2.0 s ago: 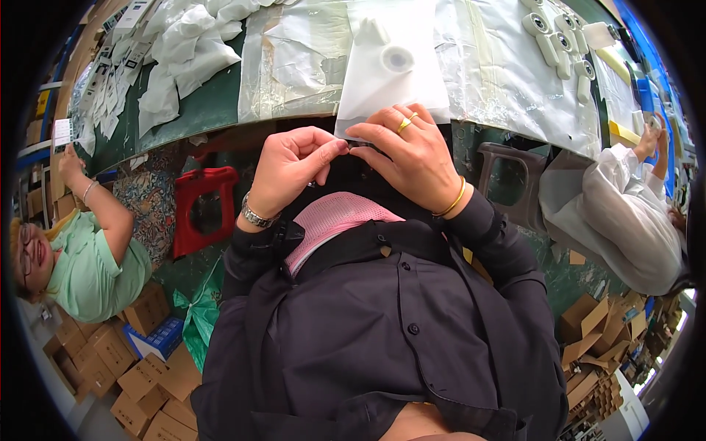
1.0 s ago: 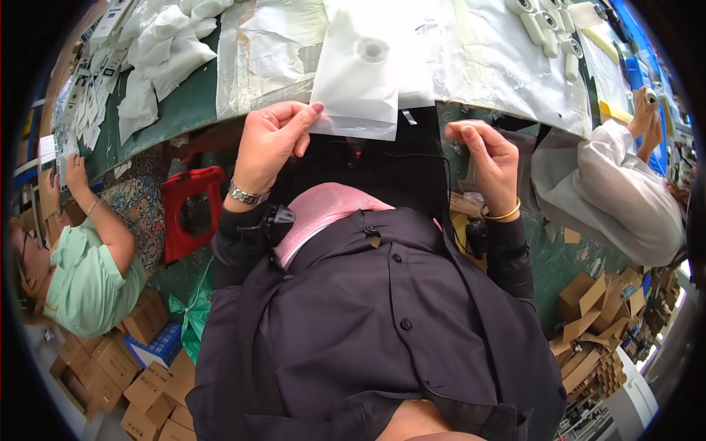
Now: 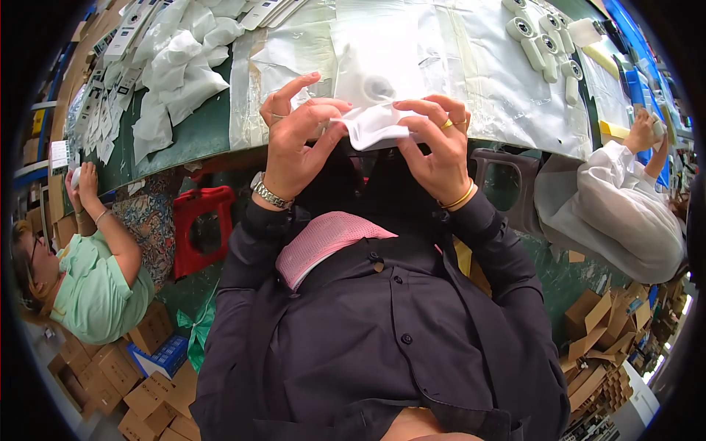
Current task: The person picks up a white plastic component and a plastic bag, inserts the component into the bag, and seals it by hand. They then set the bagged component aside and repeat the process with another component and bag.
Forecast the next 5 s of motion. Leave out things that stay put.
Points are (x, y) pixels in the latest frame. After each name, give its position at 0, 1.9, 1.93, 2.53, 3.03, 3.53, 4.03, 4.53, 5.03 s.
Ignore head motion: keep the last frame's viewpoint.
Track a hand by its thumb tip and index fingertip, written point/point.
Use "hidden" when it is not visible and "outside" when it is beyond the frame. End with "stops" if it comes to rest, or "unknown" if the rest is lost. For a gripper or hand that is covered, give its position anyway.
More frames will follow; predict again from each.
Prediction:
white plastic bag with component inside: (373, 94) (311, 41) (291, 40) (148, 86) hidden hidden hidden hidden hidden
white plastic mini fan component: (526, 40) (526, 40) (526, 40) (526, 40) (526, 40) (526, 40) (499, 51) (418, 92) (402, 117)
frosted plastic bag: hidden (379, 81) (379, 81) (379, 81) (379, 81) (379, 81) (379, 81) (379, 81) (369, 70)
left hand: (343, 124)/(344, 121) (313, 70)/(297, 54) (290, 65)/(278, 52) (152, 92)/(132, 100) (292, 121)/(290, 93) (379, 191)/(392, 178) (367, 104)/(362, 78) (359, 119)/(365, 98) (364, 108)/(363, 101)
right hand: (401, 132)/(401, 127) (420, 75)/(416, 95) (420, 75)/(416, 96) (424, 80)/(420, 100) (418, 111)/(423, 118) (523, 27)/(525, 32) (478, 43)/(497, 41) (409, 121)/(423, 86) (396, 145)/(407, 107)

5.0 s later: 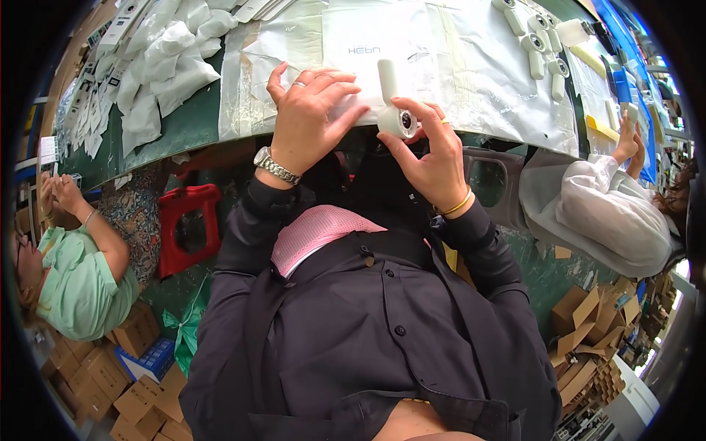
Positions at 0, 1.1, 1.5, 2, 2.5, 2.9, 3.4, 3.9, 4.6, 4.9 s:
white plastic mini fan component: (394, 105) (386, 130) (387, 127) (393, 123) (384, 116) (371, 103) hidden hidden hidden hidden
frosted plastic bag: (362, 61) (370, 64) (368, 81) (358, 92) (361, 88) (356, 81) (367, 96) (380, 116) (361, 131) (341, 122)
left hand: (355, 100)/(354, 93) (357, 90)/(361, 84) (356, 89)/(361, 80) (367, 87)/(350, 62) (364, 108)/(374, 129) (357, 114)/(368, 129) (342, 115)/(355, 128) (320, 111)/(348, 134) (345, 117)/(347, 132) (341, 115)/(349, 129)
right hand: (385, 136)/(398, 97) (377, 156)/(386, 100) (376, 141)/(394, 76) (379, 133)/(397, 90) (378, 123)/(393, 87) (377, 105)/(387, 75) (391, 103)/(400, 84) (437, 142)/(429, 131) (365, 128)/(369, 114) (351, 131)/(357, 123)

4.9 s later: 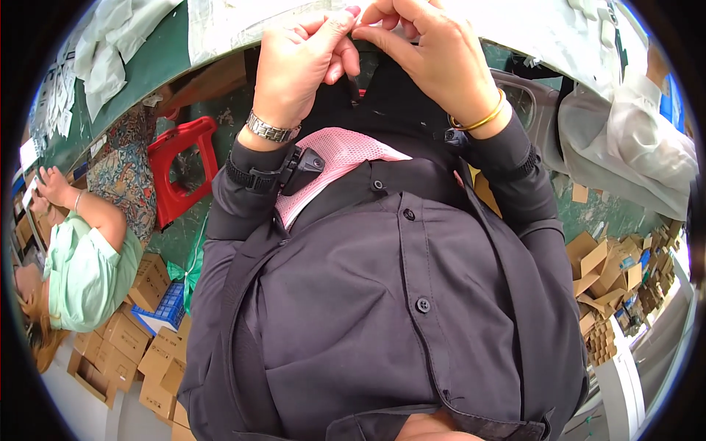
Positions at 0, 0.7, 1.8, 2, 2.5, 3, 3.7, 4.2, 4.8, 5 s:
frosted plastic bag: (355, 13) (387, 6) outside outside outside outside hidden hidden hidden hidden
left hand: (352, 13)/(363, 31) (332, 23)/(338, 44) outside outside outside outside unknown
right hand: (367, 30)/(377, 21) (527, 49)/(523, 44) outside outside outside outside outside outside outside (470, 23)/(477, 16)

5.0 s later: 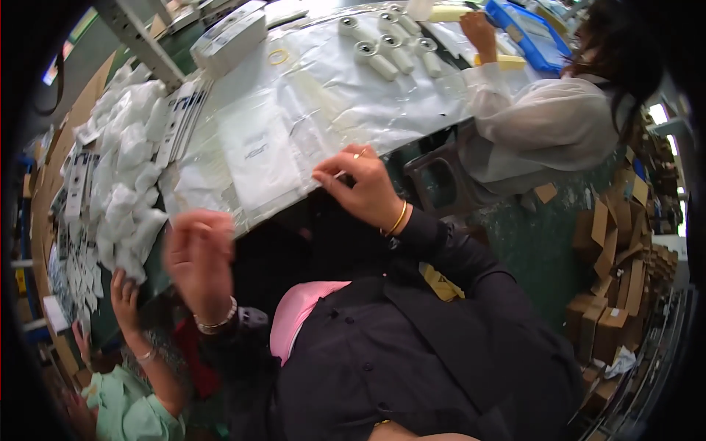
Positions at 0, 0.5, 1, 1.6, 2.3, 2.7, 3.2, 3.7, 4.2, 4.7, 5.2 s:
white plastic mini fan component: (374, 57) (374, 57) (374, 57) (345, 103) (298, 185) (298, 184) (297, 209) (292, 213) (290, 207) (289, 198) (253, 194)
frosted plastic bag: (260, 161) (260, 161) (260, 161) (260, 161) (265, 181) (267, 177) (258, 172) (257, 172) (257, 184) (270, 165) (248, 173)
left hand: (205, 234)/(210, 214) (241, 204)/(245, 203) (241, 210)/(242, 216) (246, 203)/(243, 207) (273, 206)/(265, 193) (271, 194)/(263, 191) (265, 191)/(260, 192) (271, 195)/(268, 191) (266, 204)/(241, 186) (276, 205)/(280, 208) (257, 218)/(263, 212)
right hand: (322, 176)/(321, 169) (364, 215)/(364, 210) (360, 63)/(369, 57) (336, 110)/(344, 106) (304, 209)/(305, 170) (305, 209)/(307, 170) (310, 229)/(300, 195) (298, 233)/(285, 196) (293, 227)/(286, 190) (292, 211)/(290, 186) (262, 203)/(260, 182)

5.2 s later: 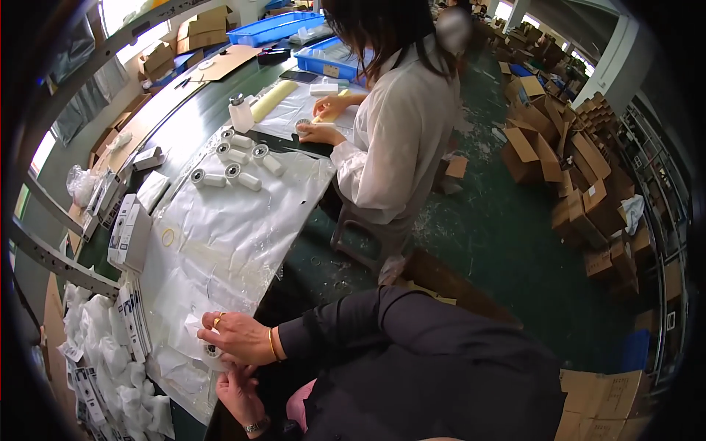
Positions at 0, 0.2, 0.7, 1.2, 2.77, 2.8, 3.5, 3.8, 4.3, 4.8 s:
frosted plastic bag: (202, 334) (192, 334) (198, 330) (205, 315) (235, 362) (235, 362) (228, 354) (231, 358) (227, 356) (236, 361)
left hand: (229, 363)/(231, 357) (229, 362)/(233, 356) (209, 347)/(218, 347) (226, 349)/(243, 352) (230, 368)/(241, 366) (230, 368)/(240, 366) (232, 365)/(244, 368) (229, 368)/(240, 371) (232, 367)/(244, 370) (225, 385)/(237, 387)
right hand: (222, 352)/(210, 338) (217, 341)/(207, 326) (228, 348)/(222, 335) (242, 315)/(234, 309) (239, 376)/(235, 371) (239, 376)/(235, 371) (247, 372)/(242, 366) (244, 370)/(239, 361) (247, 374)/(243, 367) (262, 283)/(259, 273)

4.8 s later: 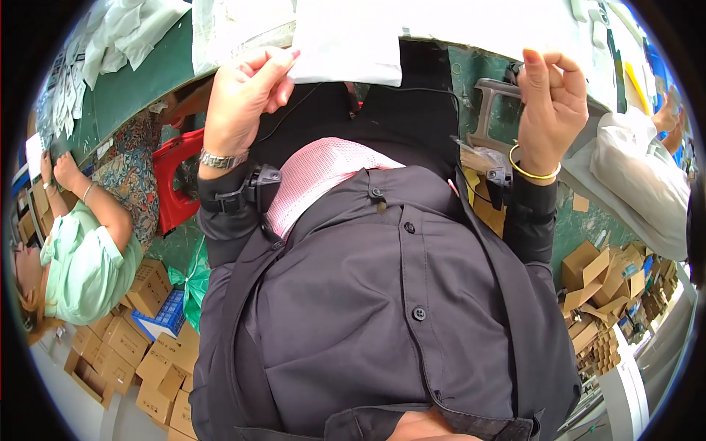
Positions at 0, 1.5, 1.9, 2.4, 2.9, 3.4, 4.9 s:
frosted plastic bag: (347, 42) outside outside outside (113, 69) (113, 79) hidden
white plastic mini fan component: hidden hidden hidden outside outside outside (373, 26)
left hand: (292, 48)/(299, 66) (317, 7)/(305, 18) outside (359, 4)/outside (122, 68)/(112, 84) (118, 71)/(97, 94) (331, 1)/outside
right hand: (526, 57)/(533, 50) outside/(408, 13) outside/(398, 2) outside outside outside (407, 58)/(408, 0)

